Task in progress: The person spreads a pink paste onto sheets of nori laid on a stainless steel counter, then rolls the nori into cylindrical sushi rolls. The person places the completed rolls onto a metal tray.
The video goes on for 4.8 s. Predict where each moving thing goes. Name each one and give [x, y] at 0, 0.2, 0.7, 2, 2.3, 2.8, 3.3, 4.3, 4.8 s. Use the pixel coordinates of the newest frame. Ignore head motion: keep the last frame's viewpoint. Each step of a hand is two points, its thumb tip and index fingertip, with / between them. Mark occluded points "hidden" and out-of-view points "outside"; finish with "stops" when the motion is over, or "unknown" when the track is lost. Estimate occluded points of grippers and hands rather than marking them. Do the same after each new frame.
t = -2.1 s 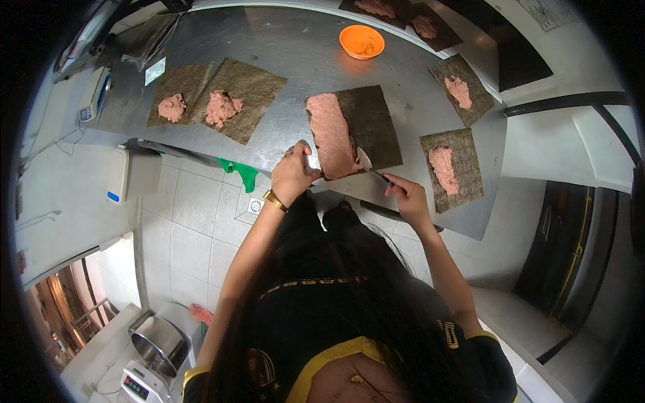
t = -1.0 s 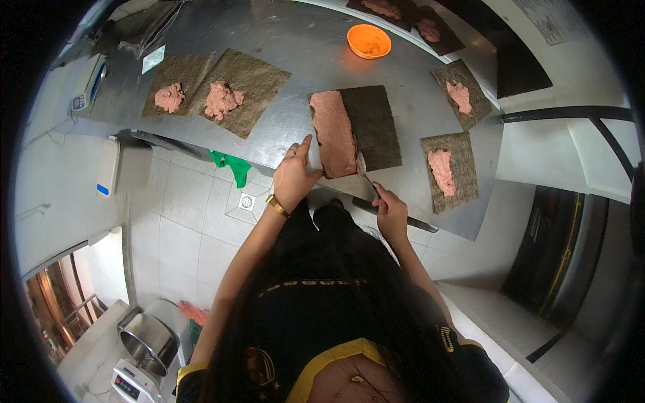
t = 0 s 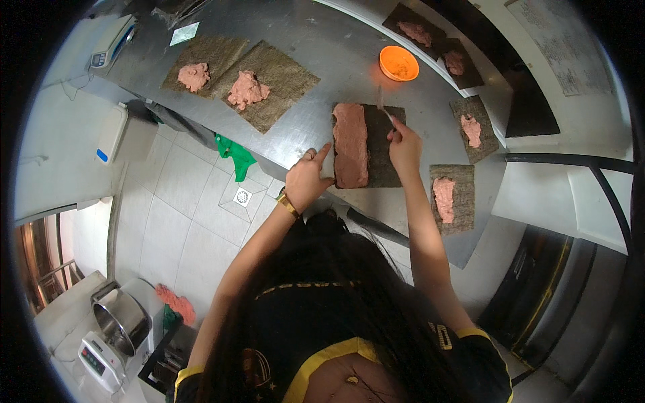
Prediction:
metal spoon: [387, 114] [383, 118] [372, 130] [373, 169] [356, 192] [370, 194] [350, 189] [380, 116] [373, 110]
left hand: [330, 182]/[328, 143] [329, 183]/[327, 143] [324, 180]/[327, 145] [290, 198]/[301, 177] [280, 204]/[288, 182] [282, 213]/[290, 191] [285, 210]/[292, 189] [304, 188]/[307, 165] [317, 200]/[315, 178]
right hand: [393, 138]/[389, 118] [382, 166]/[382, 145] [377, 152]/[375, 131] [370, 195]/[374, 173] [358, 203]/[362, 185] [359, 212]/[369, 195] [356, 210]/[355, 190] [399, 125]/[384, 116] [387, 111]/[375, 106]

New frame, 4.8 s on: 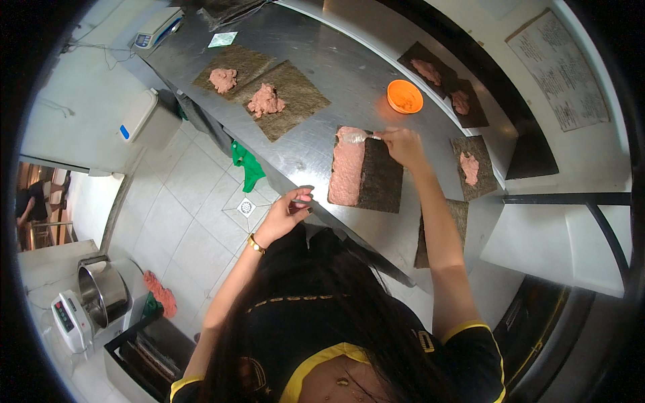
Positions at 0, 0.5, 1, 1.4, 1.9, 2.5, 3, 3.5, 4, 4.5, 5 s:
metal spoon: [374, 137] [378, 144] [369, 132] [376, 139] [384, 135] [391, 155] [378, 193] [370, 190] [362, 186] [445, 256] [450, 252]
left hand: [309, 212]/[311, 191] [309, 207]/[312, 185] [313, 203]/[316, 182] [312, 201]/[317, 180] [311, 195]/[317, 175] [314, 173]/[317, 158] [317, 159]/[319, 153] [315, 148]/[320, 147] [323, 124]/[329, 121] [314, 140]/[316, 142] [305, 173]/[312, 175]
right hand: [387, 139]/[376, 133] [390, 143]/[380, 140] [379, 134]/[368, 130] [388, 140]/[375, 136] [396, 142]/[386, 137] [399, 165]/[394, 158] [387, 204]/[382, 196] [364, 198]/[366, 184] [375, 209]/[374, 193] [450, 262]/[454, 258] [329, 216]/[330, 208]

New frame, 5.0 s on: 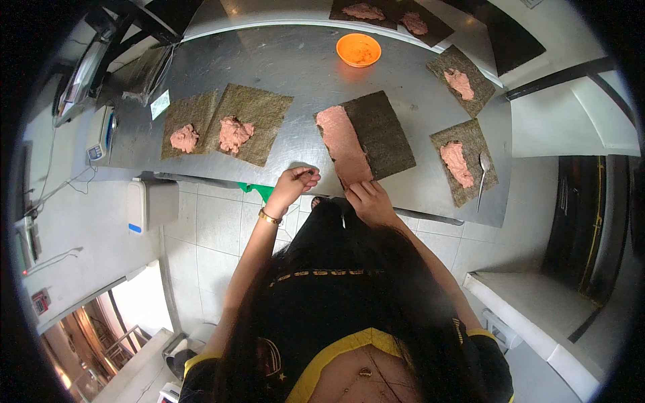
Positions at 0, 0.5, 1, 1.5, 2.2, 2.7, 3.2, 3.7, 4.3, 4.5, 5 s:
left hand: [309, 174]/[316, 172] [317, 177]/[326, 175] [310, 162]/[317, 157] [309, 115]/[309, 114] [313, 112]/[312, 111] [315, 106]/[314, 113] [322, 104]/[320, 120] [326, 102]/[332, 129] [335, 118]/[336, 121] [338, 119]/[332, 121] [348, 118]/[335, 118]
right hand: [353, 201]/[350, 193] [351, 200]/[351, 194] [351, 193]/[348, 186] [373, 163]/[368, 151] [389, 168]/[380, 155] [389, 167]/[381, 154] [378, 177]/[377, 166] [345, 195]/[349, 189] [371, 184]/[374, 180] [373, 182]/[375, 180] [364, 183]/[363, 163]

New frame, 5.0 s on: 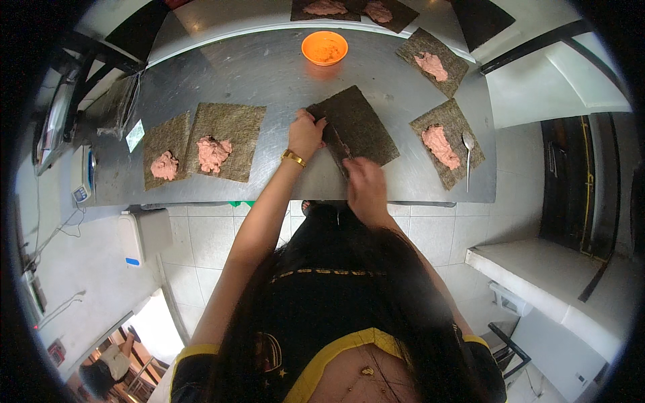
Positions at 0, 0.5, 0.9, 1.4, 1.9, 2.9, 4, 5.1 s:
nori sheet with pink paste: [351, 132] [352, 130] [352, 130] [355, 129] [341, 146] stops
left hand: [325, 119]/[311, 120] [324, 120]/[314, 121] [320, 139]/[333, 127] [320, 130]/[336, 123] [316, 171]/[324, 155] [300, 167]/[304, 153] [298, 163]/[303, 149] [308, 160]/[315, 148]
right hand: [350, 181]/[346, 162] [335, 166]/[335, 142] [335, 164]/[340, 138] [334, 149]/[342, 131] [339, 170]/[337, 156] [338, 168]/[335, 158] [341, 169]/[335, 153] [365, 166]/[362, 153]

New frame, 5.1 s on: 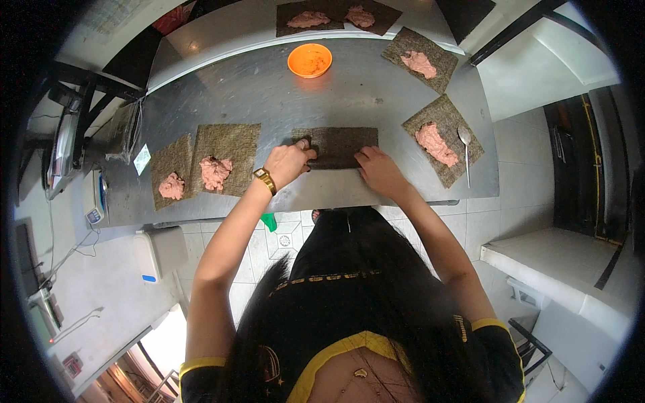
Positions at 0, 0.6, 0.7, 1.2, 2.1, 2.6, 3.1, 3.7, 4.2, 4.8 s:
left hand: [306, 168]/[311, 156] [306, 162]/[309, 148] [305, 162]/[309, 149] [308, 160]/[313, 148] [311, 156]/[317, 142] [309, 155]/[313, 139] [311, 151]/[312, 133] [305, 149]/[308, 136] [303, 151]/[306, 138] [298, 148]/[304, 132]
right hand: [362, 169]/[358, 156] [331, 158]/[328, 150] [332, 159]/[329, 150] [360, 160]/[354, 147] [352, 151]/[349, 142] [375, 152]/[373, 139] [337, 150]/[334, 136] [375, 149]/[374, 138] [340, 153]/[336, 138] [342, 149]/[336, 134]

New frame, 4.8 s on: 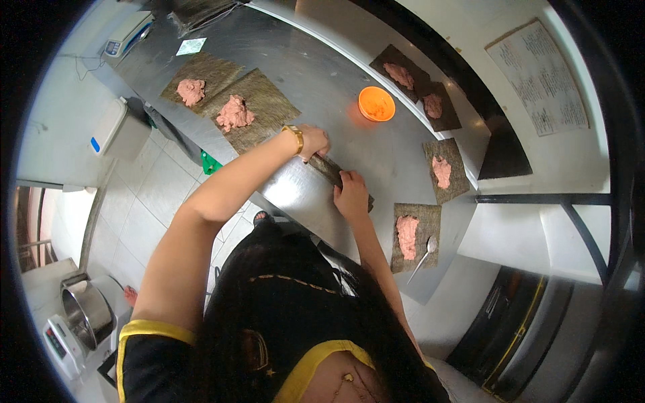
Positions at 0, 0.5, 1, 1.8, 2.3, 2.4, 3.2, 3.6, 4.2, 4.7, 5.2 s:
nori sheet with pink paste: [336, 175] [339, 153] [340, 154] [341, 155] [340, 155] [340, 154] [340, 155] [341, 154] [339, 154] [340, 155] [335, 151]
left hand: [308, 158]/[322, 150] [317, 170]/[334, 148] [320, 171]/[336, 149] [320, 172]/[335, 150] [320, 171]/[334, 150] [320, 171]/[334, 150] [320, 170]/[335, 148] [321, 169]/[336, 148] [321, 170]/[335, 149] [320, 170]/[335, 150] [313, 154]/[331, 137]
right hand: [337, 186]/[342, 172] [334, 155]/[341, 151] [374, 115]/[379, 108] [376, 119]/[377, 109] [352, 164]/[344, 151] [362, 160]/[356, 145] [358, 191]/[351, 172] [377, 117]/[377, 108] [368, 212]/[361, 189] [341, 134]/[337, 117] [333, 165]/[342, 151]

